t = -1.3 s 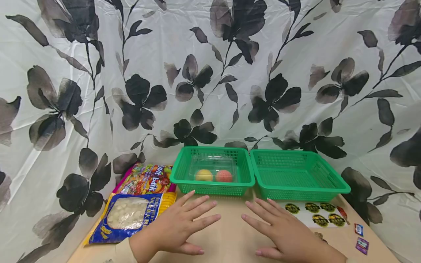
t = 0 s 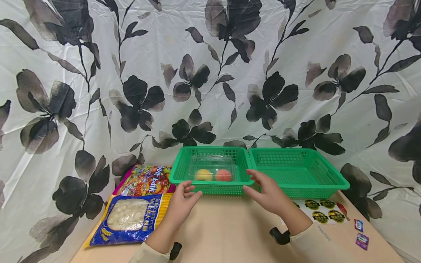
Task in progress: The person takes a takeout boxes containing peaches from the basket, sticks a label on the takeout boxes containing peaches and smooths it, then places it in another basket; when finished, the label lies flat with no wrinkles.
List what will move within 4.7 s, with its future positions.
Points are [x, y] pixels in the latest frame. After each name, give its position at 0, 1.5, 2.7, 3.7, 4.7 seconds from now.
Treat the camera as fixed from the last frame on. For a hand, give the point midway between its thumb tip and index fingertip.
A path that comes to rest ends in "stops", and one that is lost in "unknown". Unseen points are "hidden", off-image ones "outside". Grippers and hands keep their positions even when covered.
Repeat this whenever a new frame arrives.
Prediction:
clear plastic takeout box with two peaches: [213, 169] [212, 168] [211, 168] [216, 157] [227, 197]
left hand: [195, 187] [188, 181] stops
right hand: [243, 180] [228, 161] [230, 168] [239, 153] [253, 191]

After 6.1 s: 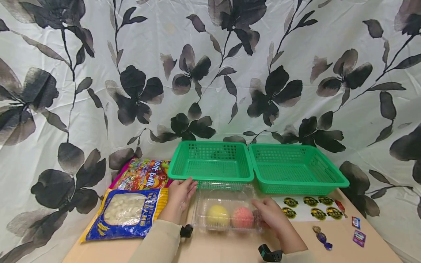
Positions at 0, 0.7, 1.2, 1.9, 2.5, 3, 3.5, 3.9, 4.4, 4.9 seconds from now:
left hand: [188, 179] [190, 182] [195, 186] [195, 197] [198, 208] stops
right hand: [254, 204] [254, 204] [261, 200] [289, 193] [303, 203] [304, 205] [302, 203] [302, 204] [304, 203] [306, 204]

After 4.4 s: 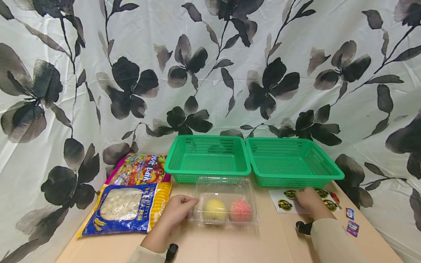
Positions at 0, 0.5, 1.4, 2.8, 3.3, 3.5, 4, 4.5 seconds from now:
round black and gold label sticker: [291, 194] [291, 192] [269, 184] [228, 193] [226, 191] stops
left hand: [195, 203] [195, 203] [199, 196] [220, 197] [212, 192] stops
right hand: [300, 196] [302, 197] [277, 187] [237, 197] stops

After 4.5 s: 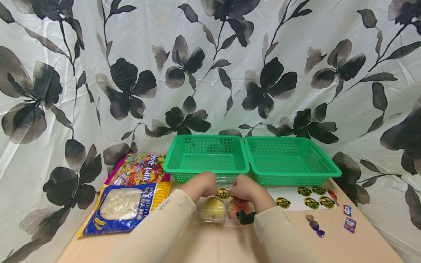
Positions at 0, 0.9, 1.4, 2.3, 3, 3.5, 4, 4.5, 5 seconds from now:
clear plastic takeout box with two peaches: [224, 201] [224, 201] [224, 201] [224, 201] [224, 201] [224, 200] [224, 200] [227, 195] [234, 161]
round black and gold label sticker: [223, 193] [223, 193] [224, 193] [223, 192] [223, 192] [222, 193] [223, 194] [226, 188] [233, 154]
left hand: [211, 194] [215, 197] [216, 194] [191, 179] [195, 198] [196, 203] [195, 203] [195, 195] [205, 163]
right hand: [233, 197] [239, 191] [248, 182] [279, 173] [292, 174] stops

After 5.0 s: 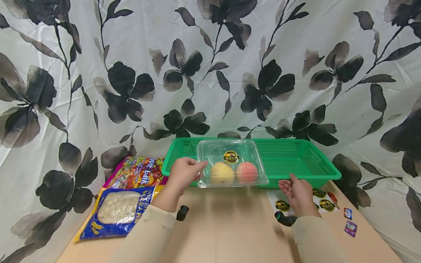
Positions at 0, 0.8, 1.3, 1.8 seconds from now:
clear plastic takeout box with two peaches: [231, 164] [260, 148] [272, 149] [276, 160]
round black and gold label sticker: [231, 156] [262, 144] [275, 144] [280, 157]
left hand: [202, 166] [238, 150] [254, 151] [261, 158]

